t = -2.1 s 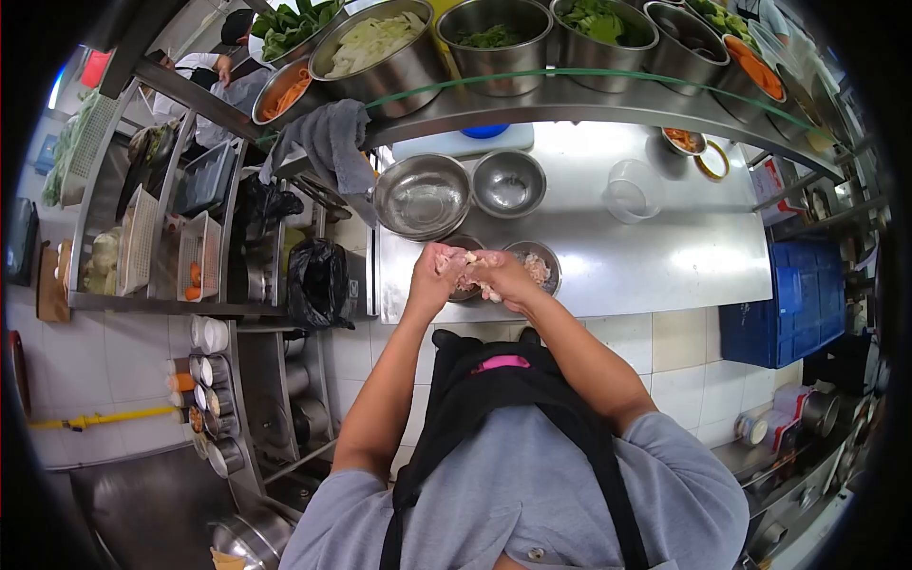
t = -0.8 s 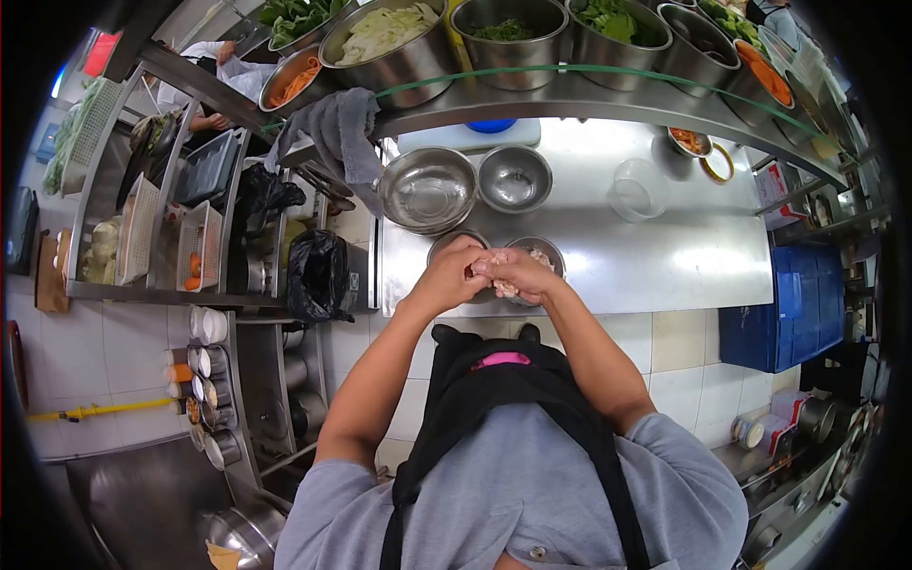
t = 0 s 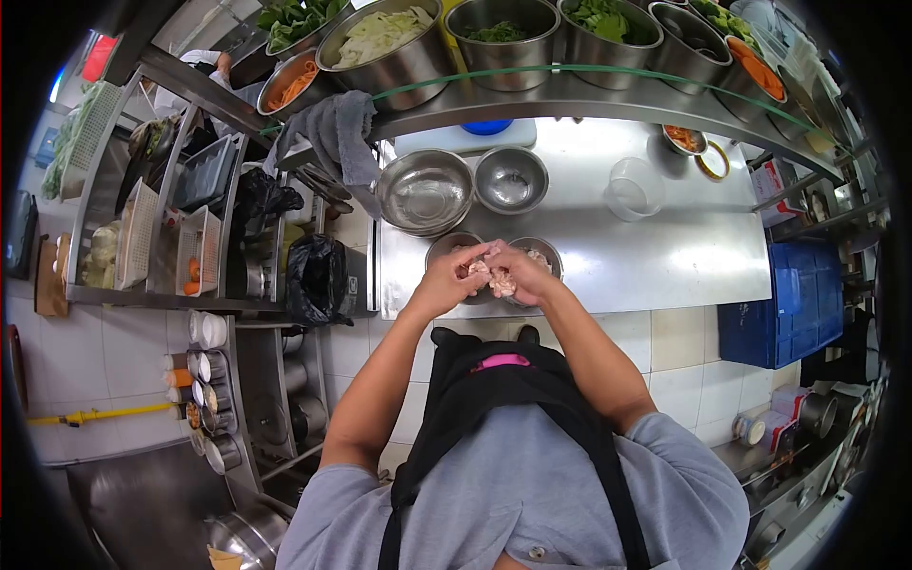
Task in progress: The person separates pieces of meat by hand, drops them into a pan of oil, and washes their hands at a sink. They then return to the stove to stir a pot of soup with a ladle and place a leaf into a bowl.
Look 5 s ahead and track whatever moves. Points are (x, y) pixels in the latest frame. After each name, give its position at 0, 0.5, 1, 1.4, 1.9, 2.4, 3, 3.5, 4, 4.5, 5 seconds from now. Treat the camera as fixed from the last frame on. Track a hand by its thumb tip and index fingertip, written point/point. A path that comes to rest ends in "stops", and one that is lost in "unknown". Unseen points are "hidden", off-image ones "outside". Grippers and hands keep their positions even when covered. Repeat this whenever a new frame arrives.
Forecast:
clump of raw meat pieces: (494, 278) (490, 271) (483, 260) (486, 261) (477, 262) (488, 259) (479, 253) (473, 251) (487, 257) (473, 265) (475, 260)
left hand: (488, 276)/(492, 255) (474, 266)/(477, 259) (467, 265)/(472, 261) (463, 258)/(467, 254) (459, 244)/(464, 237) (477, 261)/(485, 236) (469, 245)/(465, 231) (460, 244)/(469, 227) (479, 258)/(481, 244) (447, 234)/(455, 246) (468, 259)/(472, 255)
right hand: (489, 259)/(486, 254) (490, 249)/(492, 254) (487, 240)/(491, 240) (488, 236)/(495, 236) (491, 248)/(475, 238) (478, 254)/(466, 246) (481, 247)/(470, 239) (481, 248)/(470, 247) (485, 243)/(486, 248) (474, 262)/(476, 266) (480, 252)/(476, 250)

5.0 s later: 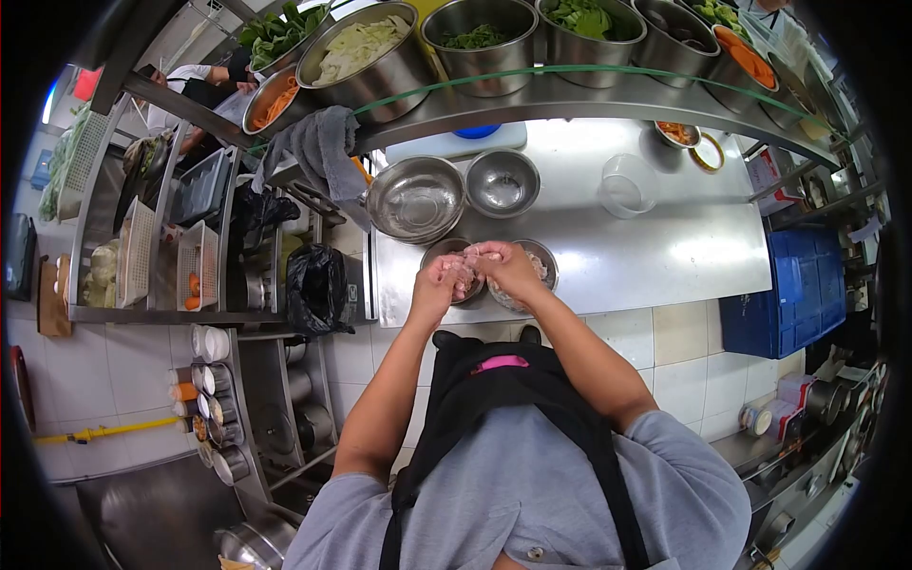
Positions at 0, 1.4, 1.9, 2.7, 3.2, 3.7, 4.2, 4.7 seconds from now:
clump of raw meat pieces: (467, 266) (517, 267) (504, 280) (501, 271) (516, 268) (511, 258) (493, 256) (486, 255)
left hand: (461, 266)/(465, 262) (465, 266)/(466, 254) (484, 273)/(492, 249) (445, 247)/(459, 245) (432, 257)/(434, 257) (446, 270)/(451, 252) (494, 267)/(491, 241) (471, 251)/(471, 246)
right hand: (472, 259)/(469, 257) (516, 252)/(497, 240) (488, 268)/(479, 267) (491, 251)/(486, 252) (511, 246)/(511, 246) (523, 260)/(510, 240) (499, 249)/(492, 244) (497, 244)/(493, 243)

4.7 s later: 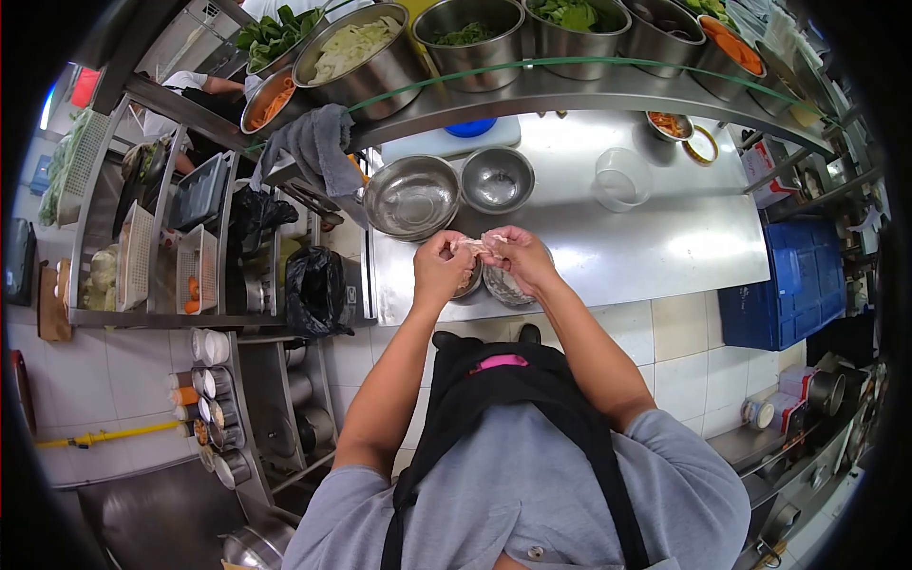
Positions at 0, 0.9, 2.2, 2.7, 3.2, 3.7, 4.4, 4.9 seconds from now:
clump of raw meat pieces: (482, 249) (492, 245) (539, 218) (503, 225) (506, 226) (515, 229) (514, 228) (509, 243)
left hand: (467, 245)/(466, 241) (463, 237)/(467, 227) (427, 253)/(432, 233) (506, 252)/(498, 232) (481, 233)/(481, 227) (460, 234)/(461, 224) (435, 247)/(432, 241) (449, 290)/(444, 281)
right hand: (492, 239)/(489, 238) (517, 242)/(519, 236) (537, 226)/(534, 224) (508, 229)/(491, 220) (512, 223)/(505, 221) (513, 232)/(510, 227) (511, 232)/(506, 233) (515, 254)/(512, 242)

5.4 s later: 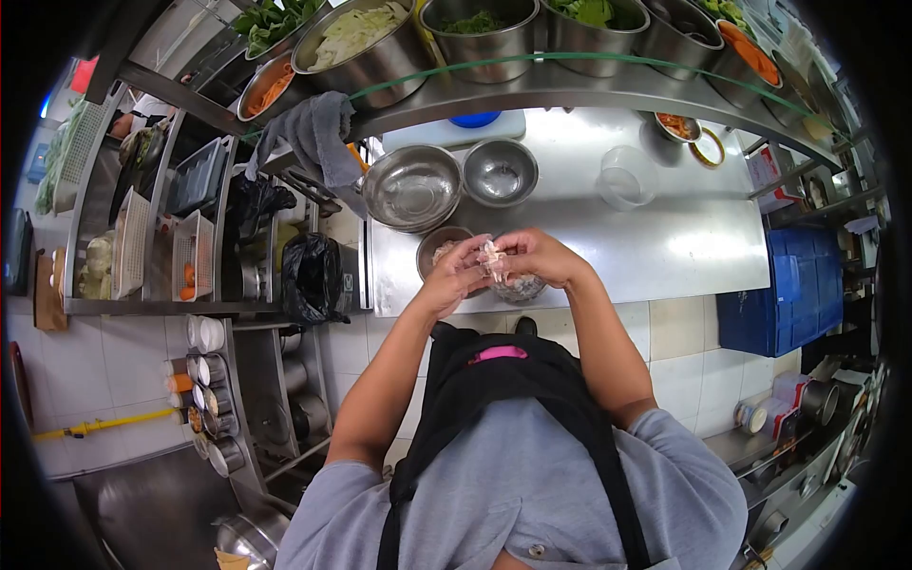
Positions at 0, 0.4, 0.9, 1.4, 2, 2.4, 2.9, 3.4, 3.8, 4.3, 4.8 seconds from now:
clump of raw meat pieces: (493, 261) (507, 245) (485, 252) hidden hidden hidden hidden hidden hidden hidden hidden
clump of raw meat pieces: (528, 261) (528, 261) (528, 261) (528, 261) (528, 261) (532, 261) (525, 249) (526, 255) (533, 249) (531, 258) (514, 280)
left hand: (485, 267)/(491, 246) (502, 268)/(502, 243) (491, 248)/(495, 244) (441, 256)/(449, 250) (452, 251)/(459, 237) (520, 269)/(527, 252) (523, 257)/(522, 240) (520, 261)/(523, 241) (524, 253)/(524, 237) (517, 264)/(522, 239) (500, 275)/(515, 260)
right hand: (498, 266)/(491, 261) (495, 260)/(504, 250) (493, 258)/(499, 259) (544, 222)/(541, 225) (556, 231)/(554, 236) (551, 252)/(556, 244) (560, 243)/(568, 239) (533, 226)/(518, 234) (544, 226)/(534, 230) (551, 240)/(536, 237) (519, 264)/(518, 256)

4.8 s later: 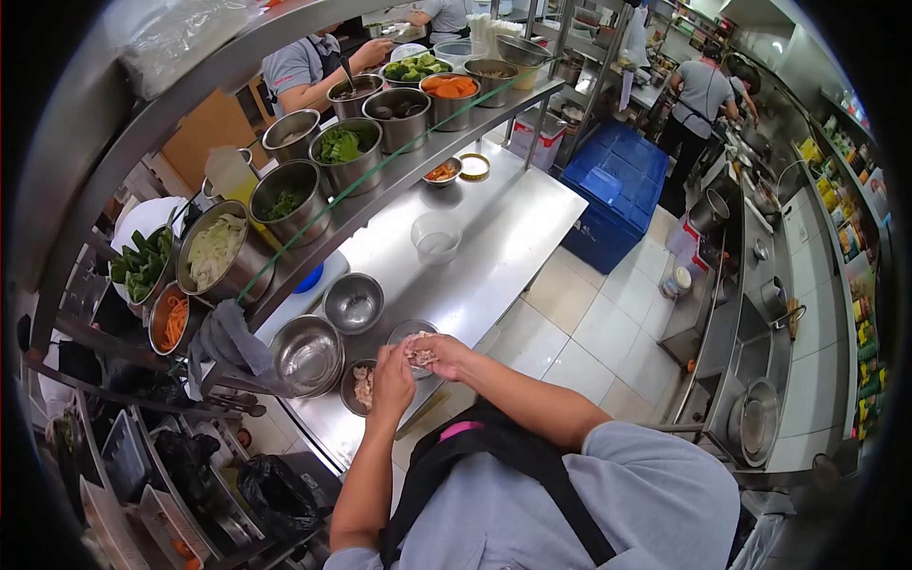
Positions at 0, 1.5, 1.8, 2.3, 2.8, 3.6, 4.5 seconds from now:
clump of raw meat pieces: (419, 356) (433, 335) (434, 338) (435, 335) (419, 332) (416, 334) (419, 350)
left hand: (408, 359)/(408, 342) (350, 392)/(346, 384) (358, 387)/(353, 380) (392, 366)/(382, 351) (412, 341)/(406, 335) (413, 339)/(408, 325) (402, 344)/(395, 328)
right hand: (414, 346)/(409, 342) (420, 329)/(409, 330) (426, 326)/(415, 329) (431, 321)/(415, 326) (427, 320)/(409, 318) (422, 329)/(412, 328) (413, 349)/(405, 351)

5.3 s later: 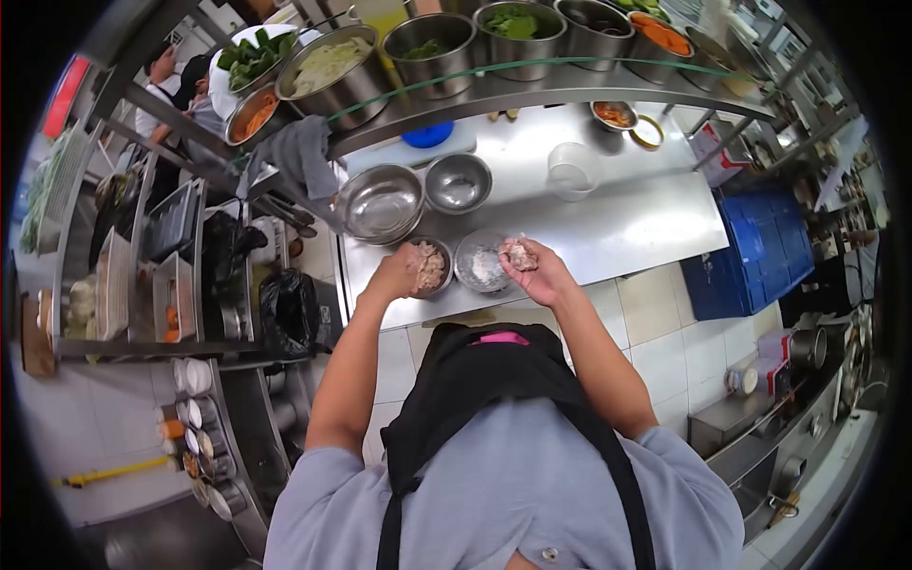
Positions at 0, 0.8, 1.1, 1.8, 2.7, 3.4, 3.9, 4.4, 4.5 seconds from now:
clump of raw meat pieces: (522, 256) (505, 261) (498, 261) (497, 252) (489, 248) (486, 240) (473, 255) stops
left hand: (416, 267)/(416, 265) (440, 269)/(438, 259) (495, 272)/(500, 249) (459, 247)/(468, 230) (433, 275)/(431, 265) (458, 243)/(458, 229) (472, 255)/(474, 246) (469, 255)/(469, 247) (466, 254)/(466, 245)
right hand: (526, 239)/(512, 242) (512, 253)/(496, 249) (504, 253)/(490, 248) (504, 251)/(494, 242) (497, 243)/(487, 237) (504, 240)/(497, 231) (489, 249)/(485, 246) stops

